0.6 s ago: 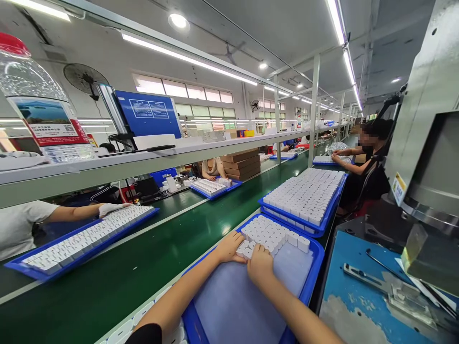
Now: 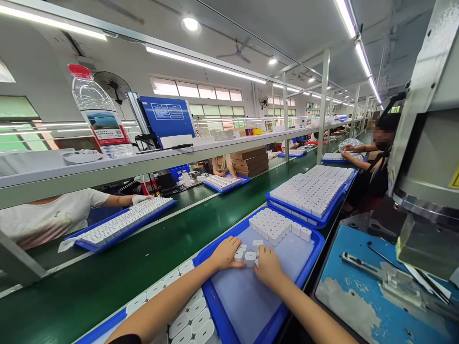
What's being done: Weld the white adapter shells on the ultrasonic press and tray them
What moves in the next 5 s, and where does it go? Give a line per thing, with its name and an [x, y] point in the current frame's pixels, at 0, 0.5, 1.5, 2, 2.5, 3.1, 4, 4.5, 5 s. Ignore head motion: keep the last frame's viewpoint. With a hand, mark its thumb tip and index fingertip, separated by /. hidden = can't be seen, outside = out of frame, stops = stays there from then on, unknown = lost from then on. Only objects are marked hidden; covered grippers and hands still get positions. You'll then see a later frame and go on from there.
bunch of white adapter shells: [240, 252] [237, 251] [236, 250] [323, 271] [389, 305] [387, 305] stops
bunch of white adapter shells: [254, 256] [256, 254] [254, 255] [371, 295] [435, 341] outside stops
white adapter shell: hidden hidden hidden hidden hidden outside [419, 279] [401, 276] [400, 276]
left hand: [246, 270]/[240, 251] [243, 264]/[237, 248] [243, 264]/[237, 248] [339, 301]/[323, 267] outside/[395, 303] [380, 296]/[370, 275] [350, 290]/[348, 286] [349, 290]/[348, 286] [350, 295]/[349, 290]
right hand: [258, 267]/[258, 251] [264, 266]/[264, 242] [253, 264]/[249, 248] [373, 307]/[361, 278] outside/[439, 313] outside [434, 287]/[418, 276] [420, 287]/[401, 277] [443, 298]/[412, 280]

